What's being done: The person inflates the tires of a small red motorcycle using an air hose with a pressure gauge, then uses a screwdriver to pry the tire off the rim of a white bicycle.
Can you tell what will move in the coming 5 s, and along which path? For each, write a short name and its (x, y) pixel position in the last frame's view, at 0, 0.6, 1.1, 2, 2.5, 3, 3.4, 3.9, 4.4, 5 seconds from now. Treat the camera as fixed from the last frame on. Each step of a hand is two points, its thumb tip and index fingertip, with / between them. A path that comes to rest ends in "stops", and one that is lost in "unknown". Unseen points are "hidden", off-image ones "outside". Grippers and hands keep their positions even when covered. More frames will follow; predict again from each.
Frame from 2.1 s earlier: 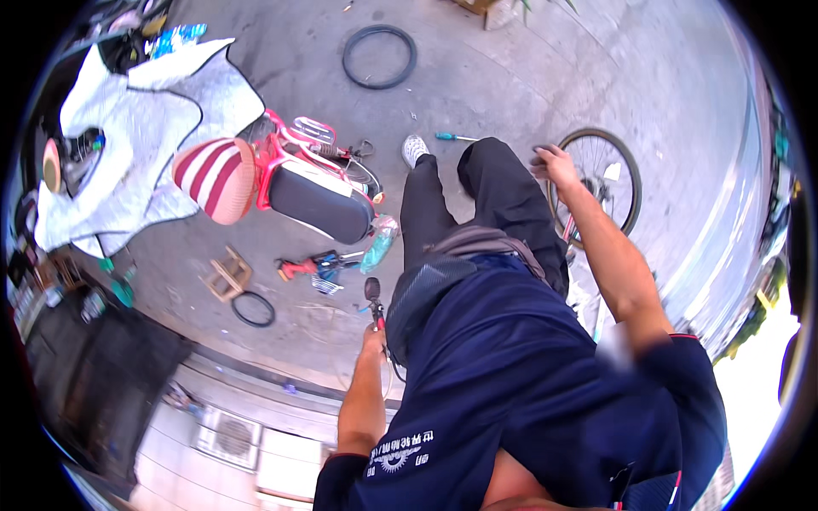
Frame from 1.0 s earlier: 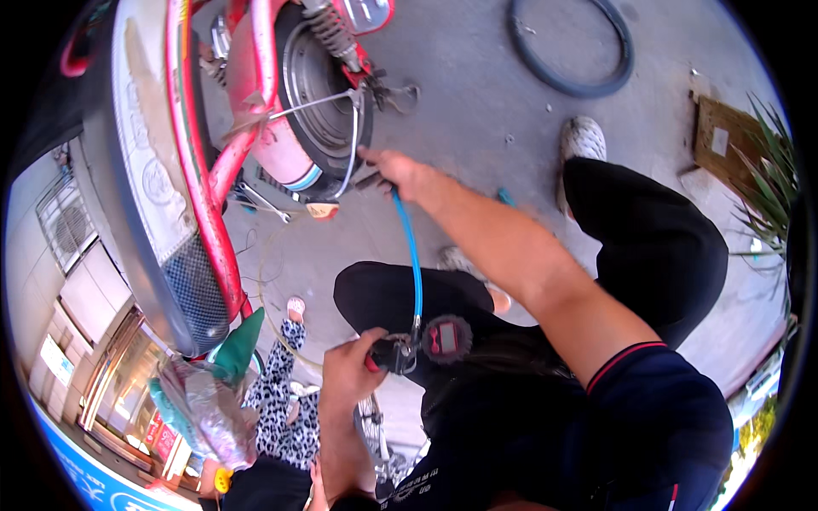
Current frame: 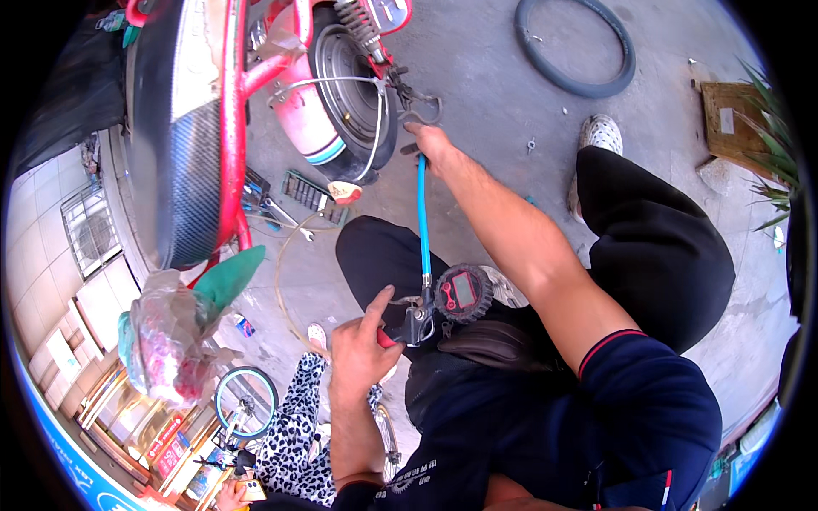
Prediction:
tire inflator with pressure gauge and blue hose: (424, 317) (414, 291) (507, 269) (498, 279) (496, 289) (489, 286) (490, 287) stops
left hand: (396, 339)/(388, 287) (386, 318)/(375, 260) (450, 305)/(458, 233) (454, 316)/(454, 255) (447, 321)/(446, 256) (447, 317)/(441, 250) (447, 315)/(444, 264) (446, 313)/(447, 266) (449, 312)/(450, 268) (458, 317)/(457, 273)
right hand: (407, 123)/(405, 134) (400, 152)/(386, 128) (394, 135)/(404, 126) (387, 133)/(397, 127) (386, 135)/(394, 117) stops

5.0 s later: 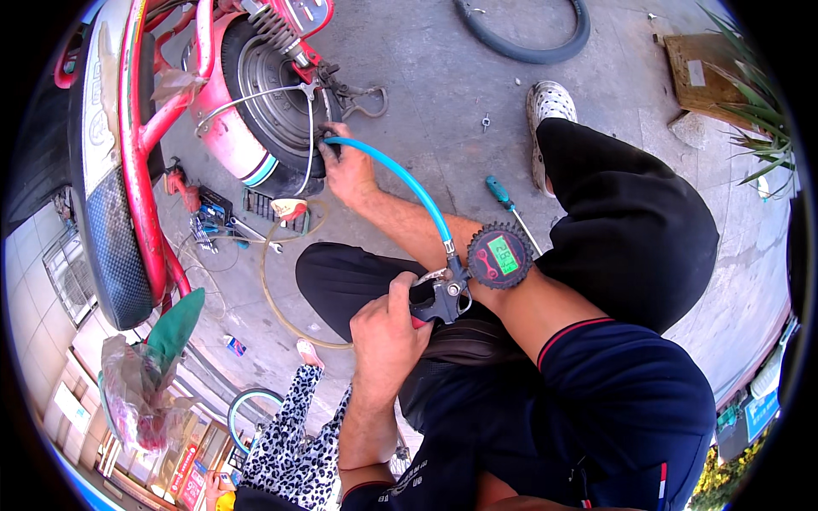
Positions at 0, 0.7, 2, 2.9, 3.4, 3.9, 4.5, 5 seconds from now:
tire inflator with pressure gauge and blue hose: (454, 289) (456, 286) (475, 282) (473, 285) (460, 293) (464, 295) (454, 294) (462, 286)
left hand: (424, 319)/(411, 276) (427, 314)/(417, 271) (337, 176)/(319, 162) (333, 176)/(318, 159) (323, 183)/(309, 163) (324, 186)/(311, 169) (435, 320)/(411, 275) (435, 318)/(417, 280)

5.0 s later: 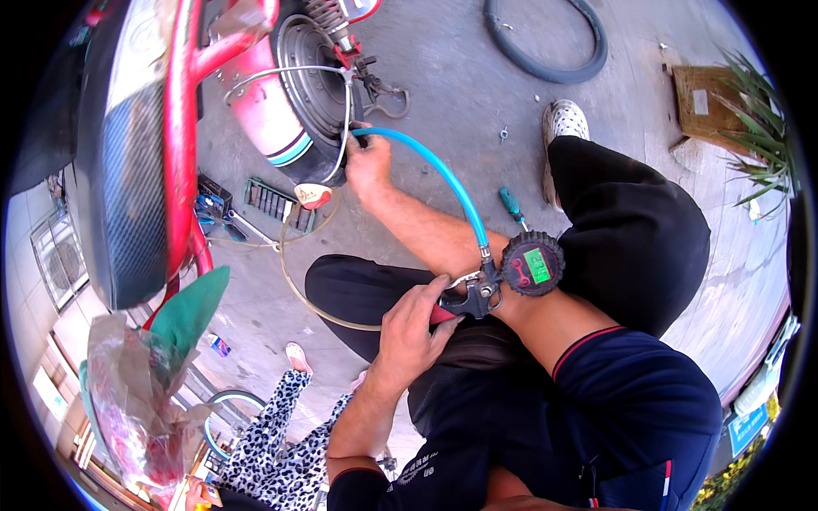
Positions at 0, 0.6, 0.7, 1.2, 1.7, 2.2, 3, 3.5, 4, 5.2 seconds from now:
tire inflator with pressure gauge and blue hose: (484, 290) (508, 274) (510, 269) (495, 291) (462, 307) (466, 296) (494, 263) (481, 280) (482, 277) (473, 276)
left hand: (456, 321)/(444, 280) (450, 329)/(419, 279) (446, 328)/(418, 276) (421, 316)/(411, 257) (406, 313)/(408, 257) (409, 306)/(402, 256) (462, 312)/(437, 261) (462, 313)/(439, 264) (466, 310)/(448, 272) (469, 312)/(436, 249)
right hand: (345, 133)/(346, 125) (366, 113)/(368, 107) (374, 112)/(375, 104) (441, 117)/(432, 111) (462, 132)/(457, 126) (444, 117)/(441, 112) (367, 120)/(372, 113) (352, 130)/(357, 122) (347, 133)/(351, 124) (344, 134)/(350, 123)

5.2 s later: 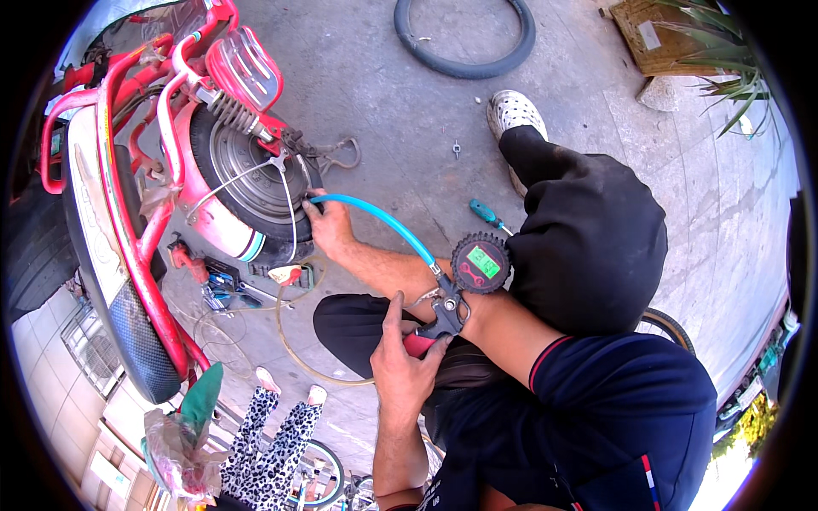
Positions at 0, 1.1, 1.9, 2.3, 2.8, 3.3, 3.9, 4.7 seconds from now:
tire inflator with pressure gauge and blue hose: (449, 304) (455, 296) (451, 302) (452, 302) (435, 318) (342, 372) (312, 364) (341, 346)
left hand: (446, 341)/(397, 295) (440, 337)/(452, 297) (440, 342)/(409, 293) (440, 343)/(415, 293) (437, 350)/(403, 302) (348, 396)/(319, 361) (347, 353)/(324, 346) (373, 279)/(368, 273)
right hand: (304, 203)/(307, 191) (306, 204)/(309, 192) (304, 204)/(307, 191) (303, 205)/(306, 192) (309, 213)/(300, 197) (380, 234)/(374, 223) (401, 202)/(401, 199) outside

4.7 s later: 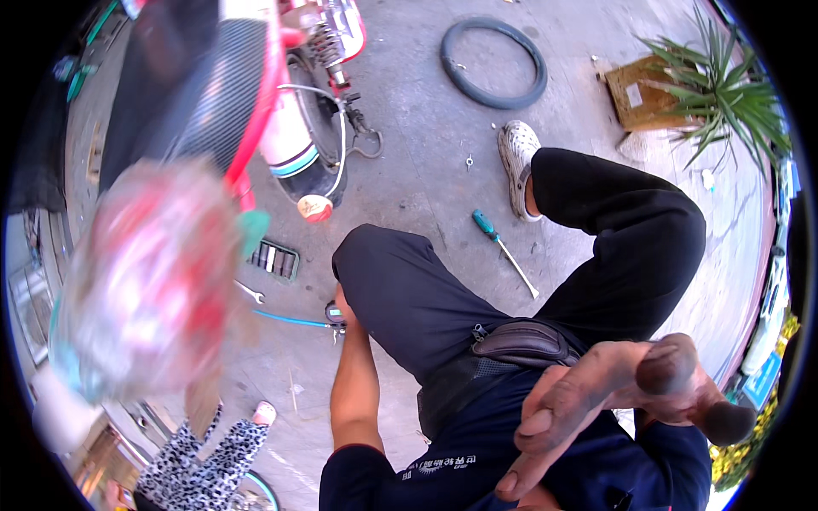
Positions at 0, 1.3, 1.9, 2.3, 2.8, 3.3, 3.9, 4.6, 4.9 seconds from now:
tire inflator with pressure gauge and blue hose: (336, 323) (304, 304) stops
small metal valve tool: (469, 162) (469, 162) (469, 162) (469, 162) (469, 162) (469, 162) (483, 159) (381, 154) (368, 157)
left hand: (365, 277)/(360, 270) (342, 226)/(335, 232) (345, 226)/(340, 233) (346, 225)/(337, 229) (349, 217)/(339, 221) (343, 229)/(337, 232) (364, 227)/(358, 223) (399, 207)/(384, 197) (400, 210)/(383, 202)
right hand: (720, 453)/(644, 340) (585, 145)/(500, 135) (413, 142)/(387, 150) (380, 144)/(367, 154) (374, 150)/(367, 156) (438, 210)/(442, 192) (473, 167)/(480, 160) (374, 162)/(373, 152) (364, 166)/(363, 154)

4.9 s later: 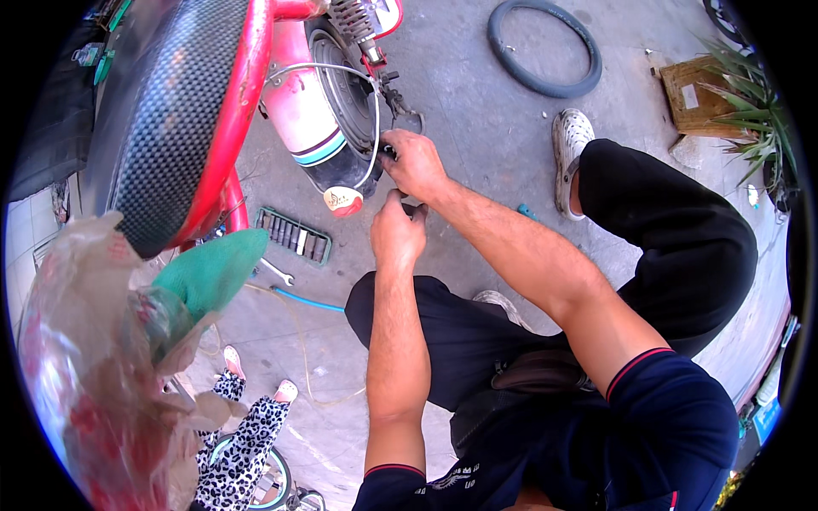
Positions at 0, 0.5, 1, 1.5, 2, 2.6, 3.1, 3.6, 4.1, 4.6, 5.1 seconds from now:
tire inflator with pressure gauge and blue hose: (322, 305) (322, 305) (322, 305) (322, 305) (322, 305) (322, 305) (361, 322) (261, 292) (263, 276) stops
teal-handled screwdriver: (525, 211) (525, 211) (525, 211) (525, 263) (309, 326) (270, 289) (301, 272) stops
left hand: (423, 207)/(405, 198) (422, 208)/(406, 194) (495, 227)/(488, 213) (497, 245)/(497, 234) (325, 337)/(315, 337) (295, 293)/(300, 291) (387, 321)/(362, 320) (274, 302)/(256, 301) (305, 248)/(293, 237) (294, 205)/(313, 188) (336, 250)/(346, 240)
right hand: (382, 158)/(381, 145) (379, 153)/(383, 147) (377, 149)/(388, 140) (381, 153)/(386, 147) (369, 131)/(381, 139) (377, 132)/(384, 136) (389, 129)/(396, 130) (379, 140)/(383, 144) (378, 144)/(390, 148) (369, 153)/(382, 148) (446, 244)/(442, 243)

